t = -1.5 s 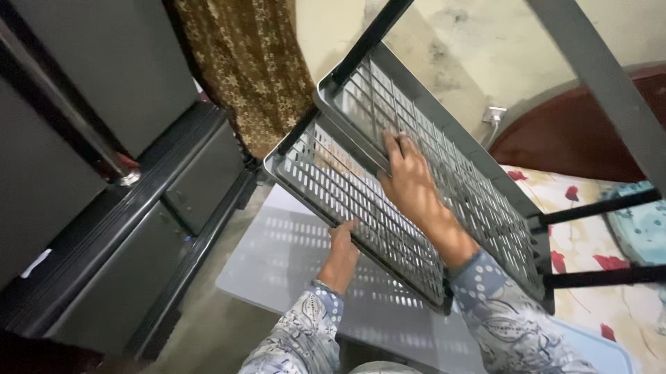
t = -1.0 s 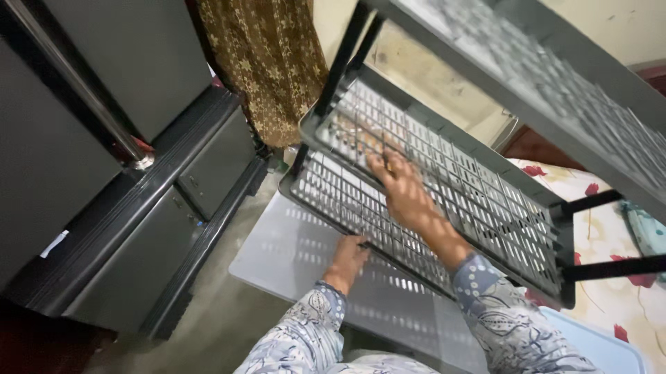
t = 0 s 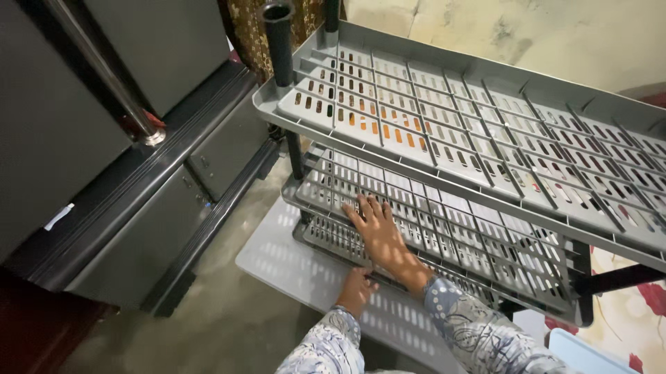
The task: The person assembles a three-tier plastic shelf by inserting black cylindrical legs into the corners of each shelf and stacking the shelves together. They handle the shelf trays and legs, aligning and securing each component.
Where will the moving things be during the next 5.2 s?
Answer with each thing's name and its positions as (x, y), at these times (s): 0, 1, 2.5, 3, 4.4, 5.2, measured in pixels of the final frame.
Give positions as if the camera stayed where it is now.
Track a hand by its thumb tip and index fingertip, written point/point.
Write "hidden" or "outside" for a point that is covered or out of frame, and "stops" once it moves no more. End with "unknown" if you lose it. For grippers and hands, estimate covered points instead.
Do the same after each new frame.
gray three-tier plastic shelf: (442, 197) (461, 202) stops
left hand: (364, 259)/(375, 258) (407, 237)/(413, 240) (601, 257)/(618, 231) (650, 275)/(645, 224) outside outside
right hand: (375, 230)/(347, 203) (375, 230)/(378, 203) outside outside outside outside

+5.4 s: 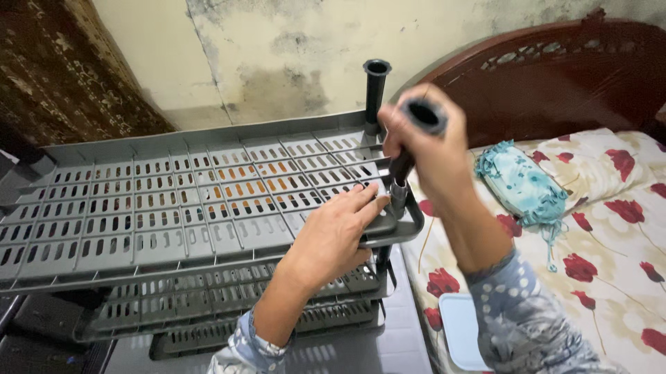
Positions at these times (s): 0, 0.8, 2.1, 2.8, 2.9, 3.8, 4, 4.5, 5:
black cylindrical shelf leg: (412, 140) (492, 208) (487, 308) (476, 316) (475, 315) (484, 323) stops
black cylindrical shelf leg: (375, 91) (375, 91) (375, 91) (375, 91) (375, 91) (375, 91) (375, 91) (375, 91) (421, 80)
left hand: (364, 251)/(385, 195) (468, 259)/(467, 214) (485, 333)/(470, 313) (476, 341)/(461, 326) (476, 342)/(460, 327) (554, 267)/(549, 250) (595, 249)/(592, 225) (506, 187)/(510, 157) (419, 153)/(407, 126)
right hand: (381, 112)/(396, 111) (504, 176)/(475, 191) (484, 307)/(486, 305) (475, 319)/(478, 311) (476, 320)/(478, 310) (473, 270)/(466, 266) (490, 236)/(483, 231) (481, 143)/(471, 138) (421, 81)/(424, 70)

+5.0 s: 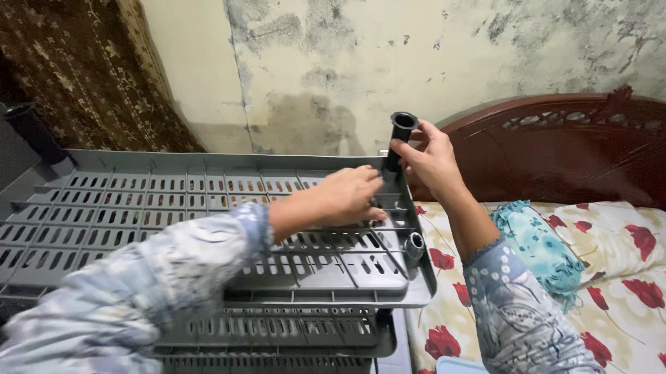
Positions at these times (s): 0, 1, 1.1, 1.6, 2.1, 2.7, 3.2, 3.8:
black cylindrical shelf leg: (400, 140) (401, 139) (407, 118) (435, 164) (466, 229) (509, 358) outside outside
left hand: (383, 218)/(377, 186) (397, 213)/(395, 187) (397, 215)/(395, 188) (398, 215)/(394, 188) (468, 314)/(474, 275) outside/(509, 370) outside outside
right hand: (393, 144)/(400, 132) (378, 136)/(393, 139) (383, 125)/(399, 127) (420, 155)/(424, 158) (463, 219)/(454, 217) (502, 345)/(510, 347) outside outside

